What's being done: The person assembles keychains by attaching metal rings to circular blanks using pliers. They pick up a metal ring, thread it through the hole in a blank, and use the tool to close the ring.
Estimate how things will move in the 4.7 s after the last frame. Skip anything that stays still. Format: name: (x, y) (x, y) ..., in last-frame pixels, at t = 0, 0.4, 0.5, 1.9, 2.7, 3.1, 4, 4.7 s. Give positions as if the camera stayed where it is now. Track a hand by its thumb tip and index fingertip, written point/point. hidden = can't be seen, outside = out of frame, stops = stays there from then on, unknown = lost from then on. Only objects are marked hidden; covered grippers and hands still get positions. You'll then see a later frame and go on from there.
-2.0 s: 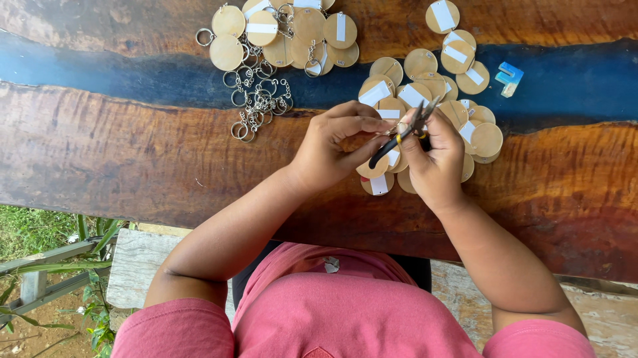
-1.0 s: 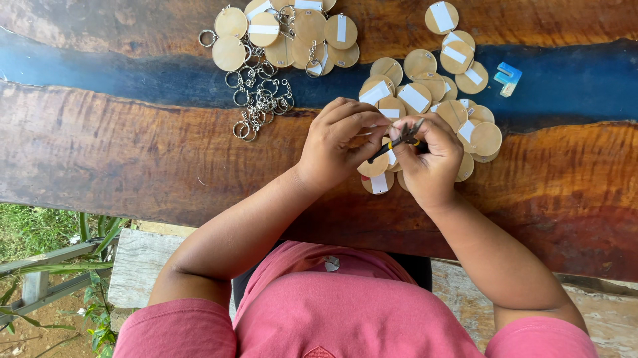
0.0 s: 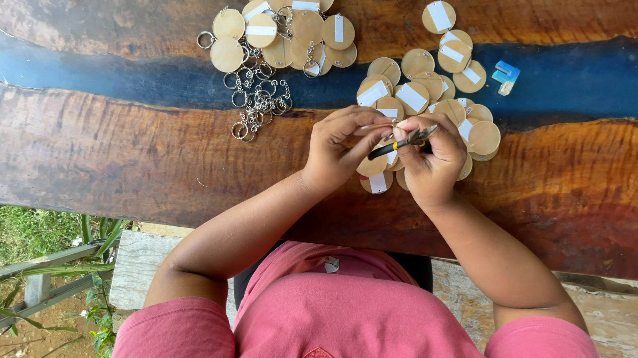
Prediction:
black-handled pliers: (407, 142) (398, 139) (387, 147) (387, 156) (388, 158) (388, 160) (389, 157) (417, 125)
round tan keychain blank: (373, 126) (362, 115) (354, 110) (362, 120) (360, 120) (360, 121) (361, 124) (366, 126)
metal key ring with chain: (393, 127) (380, 121) (374, 111) (373, 141) (373, 141) (372, 143) (371, 145) (386, 128)
left hand: (390, 130)/(389, 121) (379, 119)/(378, 109) (371, 112)/(370, 102) (378, 129)/(383, 120) (380, 131)/(382, 121) (379, 132)/(383, 123) (379, 137)/(382, 127) (381, 129)/(384, 120)
right hand: (394, 126)/(401, 125) (386, 130)/(385, 126) (379, 150)/(376, 145) (369, 172)/(382, 162) (389, 165)/(379, 152) (389, 180)/(379, 159) (374, 171)/(380, 166) (386, 128)/(390, 119)

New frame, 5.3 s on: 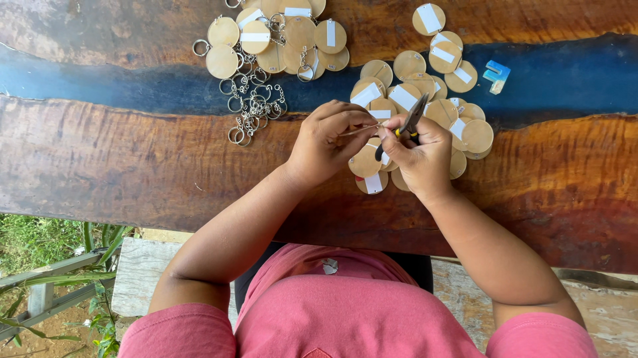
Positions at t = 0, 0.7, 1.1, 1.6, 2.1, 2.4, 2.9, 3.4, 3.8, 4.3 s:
black-handled pliers: (408, 126) (408, 132) (402, 131) (380, 152) (379, 149) (380, 149) (379, 144) (413, 121) (409, 124) (394, 142)
round tan keychain blank: (359, 130) (359, 130) (357, 130) (346, 126) (347, 128) (347, 129) (345, 123) (357, 128) (362, 132) (351, 124)
metal key ring with chain: (381, 126) (380, 125) (379, 127) (369, 127) (370, 130) (371, 130) (368, 122) (381, 122) (383, 126) (372, 123)
right hand: (381, 126)/(384, 123) (379, 131)/(383, 129) (396, 133)/(389, 125) (379, 172)/(374, 146) (365, 166)/(381, 144) (364, 164)/(380, 146) (388, 147)/(381, 137) (386, 129)/(389, 121) (384, 130)/(385, 124) (406, 158)/(390, 139)

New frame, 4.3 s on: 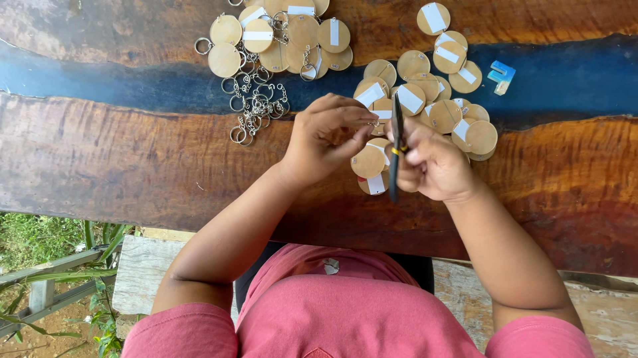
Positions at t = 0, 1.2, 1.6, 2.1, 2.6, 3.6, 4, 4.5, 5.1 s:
black-handled pliers: (397, 143) (400, 181) (389, 186) (371, 195) (371, 202) (383, 202) (399, 195) (405, 175) (408, 152)
round tan keychain blank: (354, 125) (353, 144) (336, 153) (323, 169) (323, 170) (343, 163) (361, 157) (351, 143) (362, 144)
metal key ring with chain: (376, 124) (376, 148) (361, 160) (324, 173) (323, 173) (364, 175) (381, 165) (372, 137) (383, 136)
left hand: (373, 126)/(375, 116) (374, 152)/(377, 145) (354, 164)/(354, 164) (336, 178)/(333, 175) (341, 179)/(338, 176) (357, 173)/(363, 170) (380, 168)/(384, 155) (371, 142)/(370, 131) (379, 139)/(379, 127)
right hand: (409, 160)/(393, 141) (424, 200)/(398, 196) (396, 211)/(390, 200) (369, 221)/(378, 213) (370, 228)/(375, 225) (374, 231)/(374, 227) (391, 224)/(383, 217) (404, 179)/(385, 192) (374, 155)/(379, 139)

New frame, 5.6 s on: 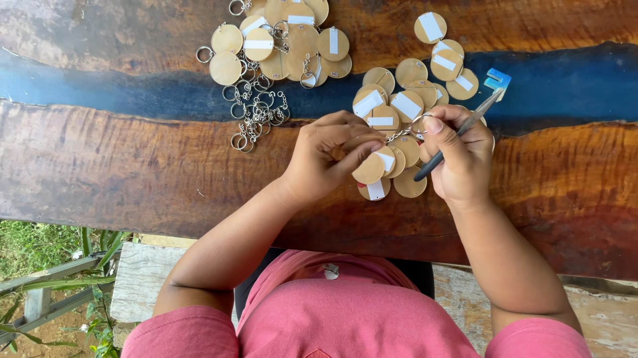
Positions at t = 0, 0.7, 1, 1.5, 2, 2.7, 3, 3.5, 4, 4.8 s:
black-handled pliers: (462, 131) (466, 129) (459, 122) (440, 123) (448, 122) (458, 115) (458, 114) (456, 114) (453, 116) (413, 144)
round tan keychain blank: (365, 145) (382, 156) (386, 145) (351, 106) (288, 49) (289, 61) stops
metal key ring with chain: (414, 129) (421, 125) (421, 113) hidden hidden (282, 36) stops
left hand: (382, 141)/(385, 132) (387, 155)/(388, 143) (379, 149)/(382, 145) (342, 108)/(354, 102) (283, 58)/(272, 28) (277, 102)/(258, 105) (289, 113)/(273, 107) (272, 99)/(263, 103) (261, 81)/(260, 82) (369, 128)/(372, 125)
right hand: (432, 119)/(429, 118) (439, 110)/(438, 108) (442, 101)/(438, 101) (427, 105)/(420, 97) (436, 102)/(429, 97) (444, 96)/(439, 90) (443, 97)/(438, 91) (442, 98)/(434, 92) (437, 100)/(431, 96) (378, 132)/(376, 134)

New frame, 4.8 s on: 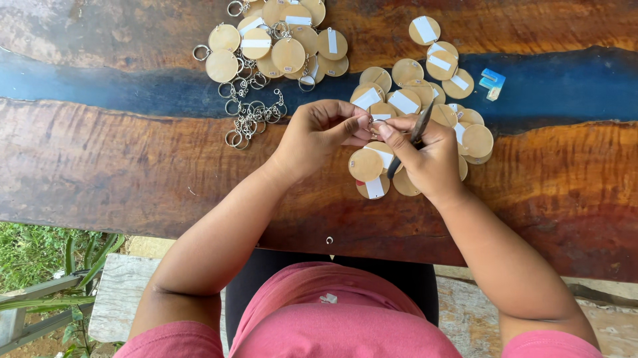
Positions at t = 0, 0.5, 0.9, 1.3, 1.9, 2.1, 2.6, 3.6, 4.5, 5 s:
black-handled pliers: (414, 135) (414, 132) (414, 132) (414, 132) (409, 133) (408, 134) (412, 130) (415, 128) (413, 119) (388, 136)
metal key ring with chain: (373, 127) (377, 125) (377, 125) (375, 126) (372, 127) (369, 127) (373, 125) (380, 118) (395, 118) (370, 141)
left hand: (368, 120)/(371, 118) (371, 126)/(378, 114) (370, 134)/(378, 117) (365, 129)/(371, 119) (356, 129)/(365, 117) (349, 126)/(358, 116) (361, 135)/(370, 127) (356, 122)/(360, 118) (357, 117)/(363, 120) (293, 81)/(301, 79)
right hand: (378, 124)/(376, 126) (380, 118)/(377, 126) (380, 116)/(377, 121) (379, 118)/(376, 121) (372, 121)/(370, 124) (371, 123)/(371, 124) (375, 118)/(373, 117) (382, 113)/(379, 116) (389, 117)/(401, 122) (363, 146)/(376, 149)

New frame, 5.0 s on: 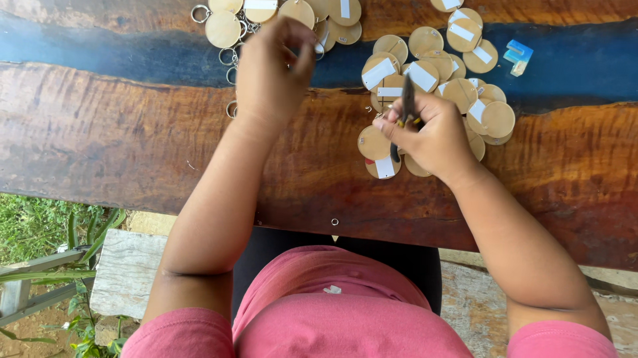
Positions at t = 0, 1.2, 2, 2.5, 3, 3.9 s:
black-handled pliers: (405, 111) (324, 122) (294, 51) (330, 66) (413, 77) (382, 113)
metal key ring with chain: (385, 116) hidden (302, 87) (303, 94) (374, 96) (351, 117)
left hand: (304, 47)/(312, 44) (234, 51)/(244, 46) (210, 8)/(212, 23) (238, 13)/(259, 39) (352, 80)/(358, 87) (344, 102)/(352, 101)
right hand: (377, 122)/(392, 125) (321, 129)/(323, 117) (282, 75)/(289, 68) (310, 92)/(318, 92) (384, 85)/(385, 84) (378, 123)/(380, 116)

